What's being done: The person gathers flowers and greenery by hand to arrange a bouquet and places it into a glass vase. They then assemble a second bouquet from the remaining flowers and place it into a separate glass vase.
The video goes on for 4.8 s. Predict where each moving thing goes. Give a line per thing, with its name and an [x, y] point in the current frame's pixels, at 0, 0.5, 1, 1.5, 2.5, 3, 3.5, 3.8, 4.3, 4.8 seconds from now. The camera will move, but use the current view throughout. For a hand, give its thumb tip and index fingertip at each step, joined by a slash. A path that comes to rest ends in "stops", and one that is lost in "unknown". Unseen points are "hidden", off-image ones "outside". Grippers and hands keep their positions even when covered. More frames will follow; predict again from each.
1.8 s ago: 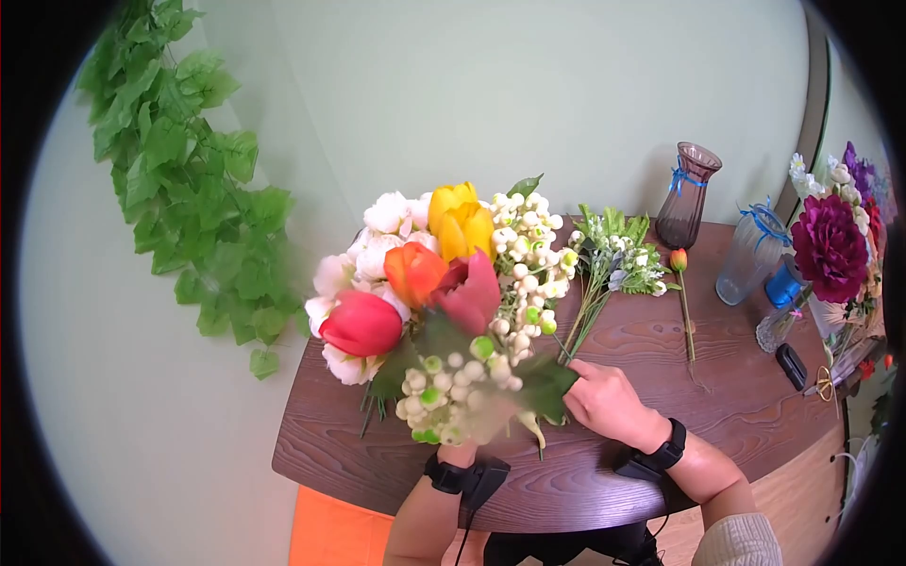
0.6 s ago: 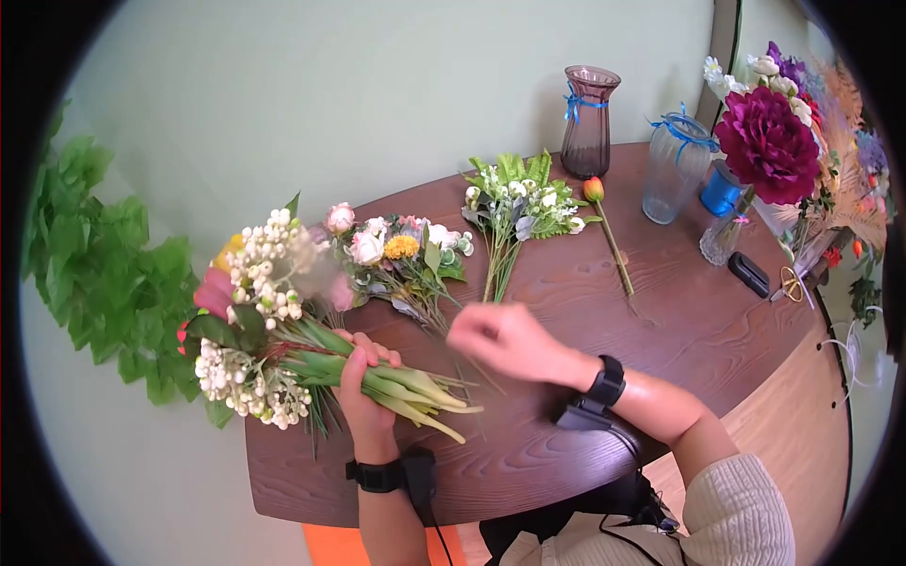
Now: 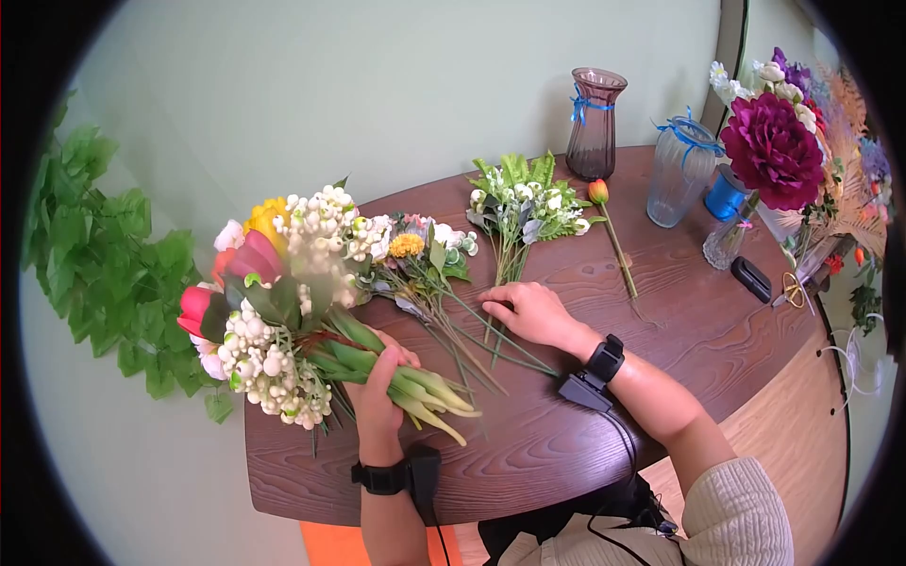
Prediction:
bouquet of tulips, pale peonies and white berries: [290, 304] [289, 304] [290, 300] [300, 301] [283, 311] [280, 313] [287, 305] [295, 303] [297, 293] [330, 241]
bunch of small white rosebuds: [524, 212] [525, 210] [535, 156] [572, 420] [586, 184] [550, 208] [578, 227] stops
green fern bunch: [521, 174] [521, 174] [521, 174] [521, 174] [521, 174] [521, 174] [521, 174] [501, 196] outside outside
left hand: [392, 350]/[375, 330] [392, 350]/[376, 334] [390, 349]/[376, 332] [398, 352]/[382, 339] [380, 342]/[374, 342] [369, 338]/[363, 338] [363, 337]/[345, 334] [372, 338]/[354, 331] [379, 332]/[339, 323] [412, 303]/[366, 298]
right hand: [491, 307]/[489, 303] [508, 276]/[513, 273] [489, 291]/[483, 284] [469, 328]/[458, 312] [549, 232]/[534, 243] [578, 259]/[593, 264] [512, 290]/[543, 280] [511, 279]/[525, 276] [500, 259]/[492, 239] [354, 305]/[353, 282]

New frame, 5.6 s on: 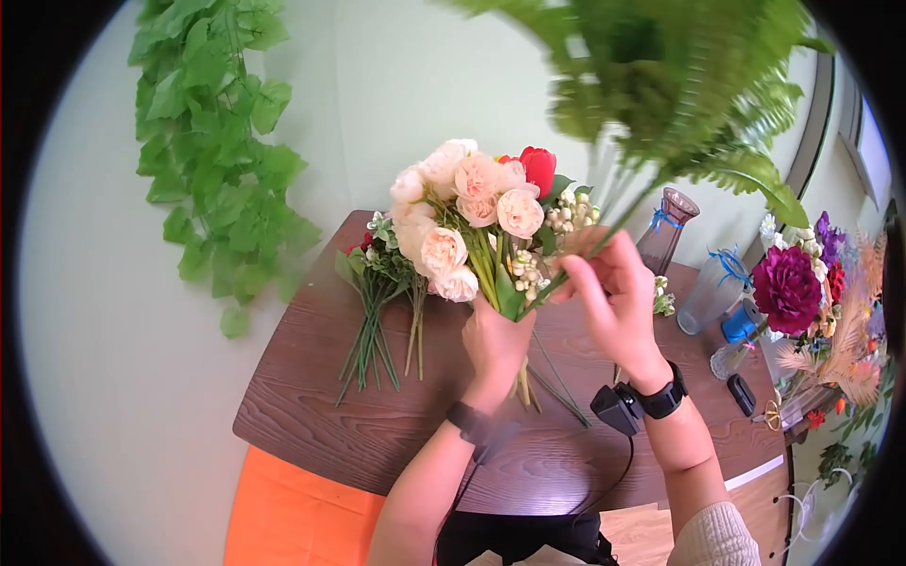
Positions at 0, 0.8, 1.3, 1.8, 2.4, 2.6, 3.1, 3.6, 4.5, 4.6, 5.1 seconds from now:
bouquet of tulips, pale peonies and white berries: [495, 224] [492, 216] [473, 248] [469, 255] [513, 270] [504, 267] [513, 246] [495, 281] [503, 300] [507, 307] [611, 190]
green fern bunch: [672, 78] [442, 317] [465, 428] [472, 425] [521, 478] [502, 462] [527, 426] [565, 440] [621, 445] [617, 455] [584, 346]
left hand: [528, 306]/[489, 283] [511, 346]/[511, 340] [502, 343]/[498, 321] [483, 350]/[479, 326] [457, 346]/[452, 319] [450, 344]/[445, 316] [436, 337]/[428, 307] [430, 330]/[421, 296] [414, 335]/[402, 297] [433, 325]/[423, 285] [578, 302]/[580, 257]
right hand: [570, 262]/[573, 245] [532, 365]/[519, 357] [517, 365]/[537, 345] [516, 365]/[523, 330] [529, 402]/[518, 364] [528, 399]/[516, 361] [528, 392]/[516, 352] [529, 388]/[517, 346] [520, 399]/[501, 353] [518, 394]/[501, 348] [594, 337]/[588, 287]

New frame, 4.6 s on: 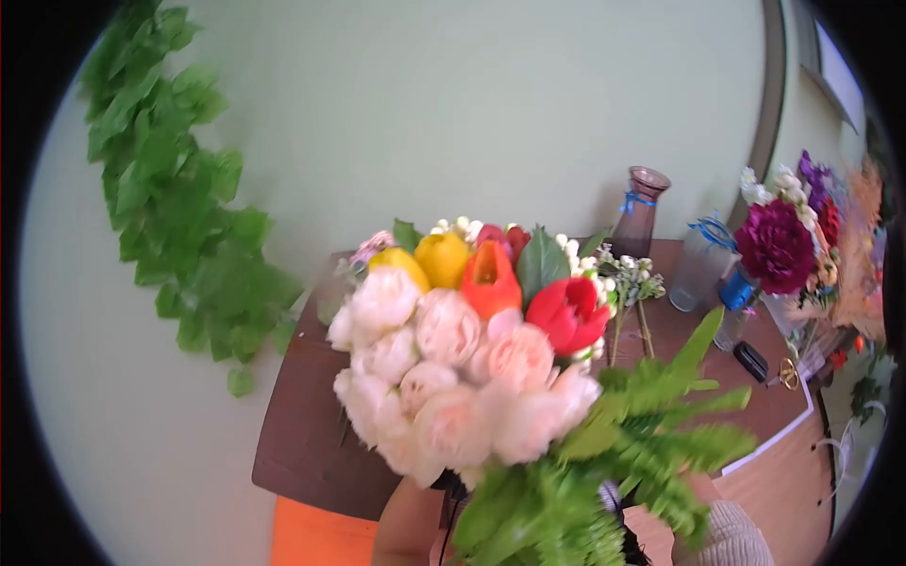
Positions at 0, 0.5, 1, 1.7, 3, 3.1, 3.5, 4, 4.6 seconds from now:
bouquet of tulips, pale peonies and white berries: [470, 333] [539, 198] [693, 78] [703, 104] [674, 117] [673, 115] [663, 116] [630, 109] [590, 111]
green fern bunch: [609, 460] [584, 359] [634, 29] [728, 92] [642, 85] [633, 86] [632, 88] [612, 96] [608, 122]
purple glass vase with blue ribbon: [637, 215] [637, 215] [637, 215] [637, 215] [647, 212] [648, 211] [639, 215] [619, 221] [617, 221]
left hand: [403, 362]/[387, 326] [534, 318]/[531, 271] [559, 323]/[554, 293] [551, 282]/[550, 254] [667, 180]/[656, 171] [666, 181]/[657, 171] [657, 197]/[641, 168] [635, 198]/[616, 164] [620, 178]/[611, 159]
right hand: [495, 415]/[473, 372] [549, 355]/[537, 304] [664, 116]/[661, 124] [666, 125]/[664, 130] [650, 150]/[654, 154] [648, 151]/[652, 155] [639, 152]/[640, 152] [613, 161]/[614, 160] [596, 187]/[610, 179]

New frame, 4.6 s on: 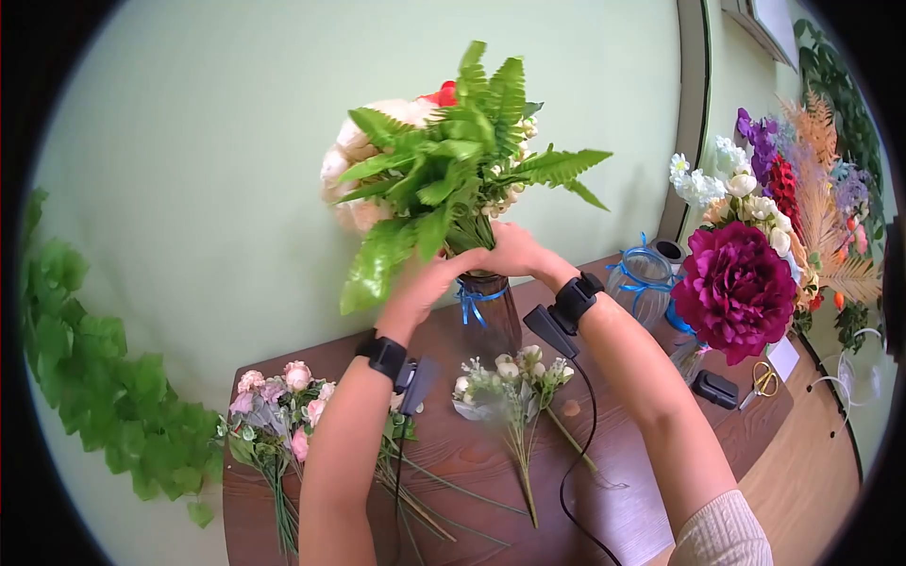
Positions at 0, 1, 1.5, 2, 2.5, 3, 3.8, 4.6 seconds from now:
bouquet of tulips, pale peonies and white berries: [432, 163] [448, 188] [439, 188] [465, 185] [489, 195] [516, 187] [503, 195] [496, 208]
green fern bunch: [460, 170] [526, 190] [528, 191] [582, 169] [588, 160] [587, 137] [484, 102] [602, 179]
purple glass vase with blue ribbon: [488, 314] [506, 326] [496, 336] [495, 312] [497, 320] [502, 319] [499, 331] [508, 323]
left hand: [479, 256]/[467, 227] [511, 281]/[497, 257] [495, 327]/[474, 282] [436, 474]/[421, 425] [399, 500]/[388, 473] [398, 503]/[391, 482] [401, 505]/[395, 485] [389, 498]/[388, 482]
right hand: [460, 267]/[487, 237] [488, 291]/[497, 235] [476, 288]/[519, 230] [492, 292]/[505, 256] [494, 293]/[509, 262] [489, 287]/[526, 251] [499, 306]/[511, 276] [500, 322]/[530, 280]

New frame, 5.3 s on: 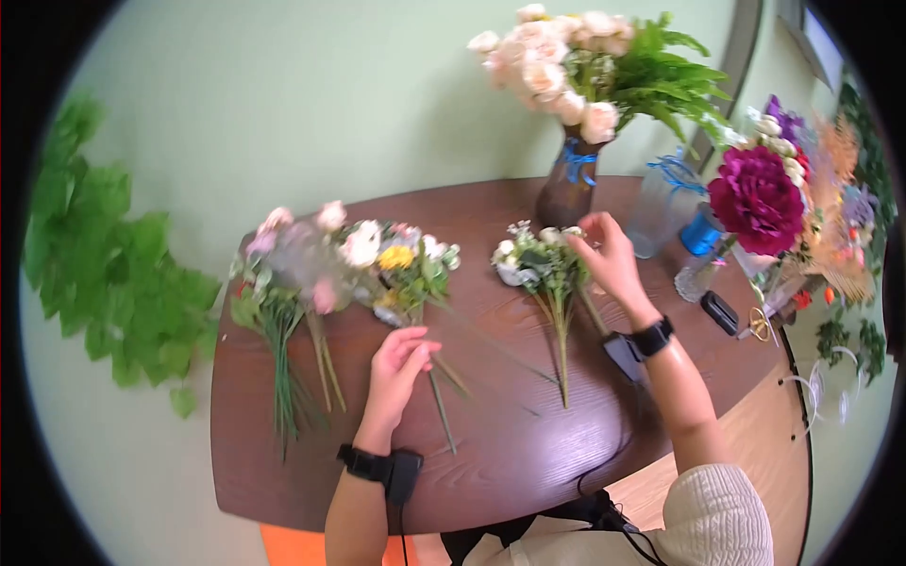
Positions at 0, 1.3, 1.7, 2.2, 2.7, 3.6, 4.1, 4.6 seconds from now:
bunch of small white rosebuds: [539, 260] [499, 226] [325, 324] [288, 336] [287, 351] [250, 358] [250, 352] [267, 347]
yellow flower stem: [396, 258] [396, 258] [396, 258] [395, 258] [333, 298] [256, 314] [270, 304] [283, 300]
pink and cream rose bunch with gray leaves: [396, 260] [396, 260] [396, 260] [396, 260] [396, 260] [396, 260] [388, 263] [447, 176]
left hand: [424, 348]/[424, 332] [473, 370]/[469, 337] [428, 352]/[440, 346] [367, 351]/[383, 355] [373, 361]/[395, 357] [326, 356]/[354, 367] stops
right hand: [572, 239]/[585, 226] [507, 370]/[522, 362] [484, 409]/[492, 392] [501, 362]/[504, 350] [483, 398]/[484, 389] [480, 391]/[481, 378] [438, 366]/[446, 353] [477, 336]/[481, 326]

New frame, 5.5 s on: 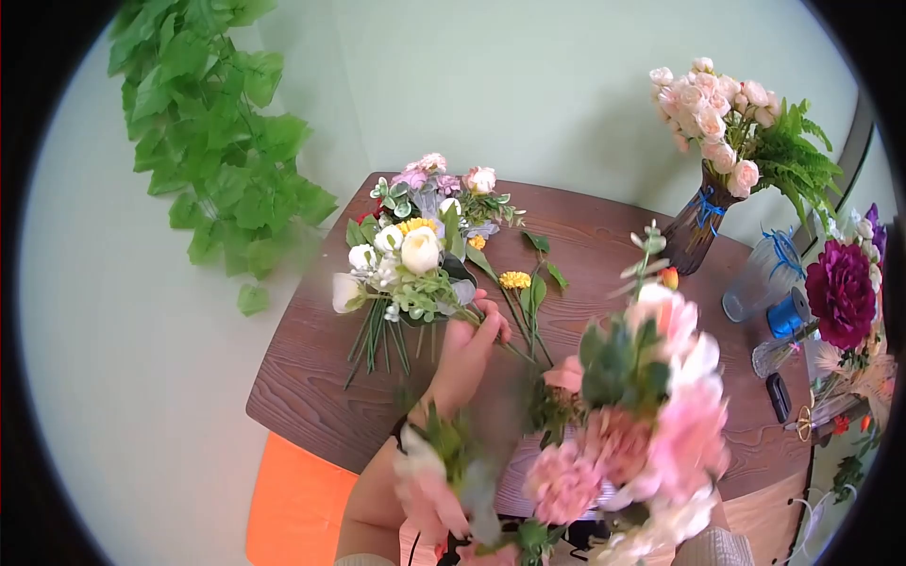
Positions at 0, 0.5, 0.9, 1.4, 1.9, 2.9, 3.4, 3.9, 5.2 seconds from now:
bunch of small white rosebuds: [401, 266] [427, 260] [437, 244] [444, 219] [487, 196] [500, 200] [501, 199] [387, 191] [436, 191]
yellow flower stem: [418, 226] [434, 235] [451, 211] [444, 206] [432, 200] [463, 201] [460, 205] hidden hidden
pink and cream rose bunch with gray leaves: [623, 432] [440, 400] [496, 328] [483, 296] [432, 279] [432, 279] [432, 274] [330, 253] [348, 245]
pink and lilac flower bunch: [444, 187] [444, 187] [444, 187] [444, 187] [444, 187] [444, 187] [444, 187] [444, 187] [499, 130]
left hand: [495, 312]/[489, 298] [506, 340]/[504, 327] [493, 373]/[493, 355] [550, 378]/[542, 329] [520, 334]/[512, 334] [523, 358]/[515, 325] [527, 351]/[514, 328] [396, 287]/[399, 295] [433, 296]/[435, 296]
right hand: [556, 405]/[546, 382] [537, 403]/[541, 389] [546, 386]/[554, 382] [543, 380]/[553, 374] [532, 390]/[541, 377] [529, 400]/[532, 372] [529, 399]/[534, 375] [539, 380]/[540, 361] [544, 248]/[543, 256]

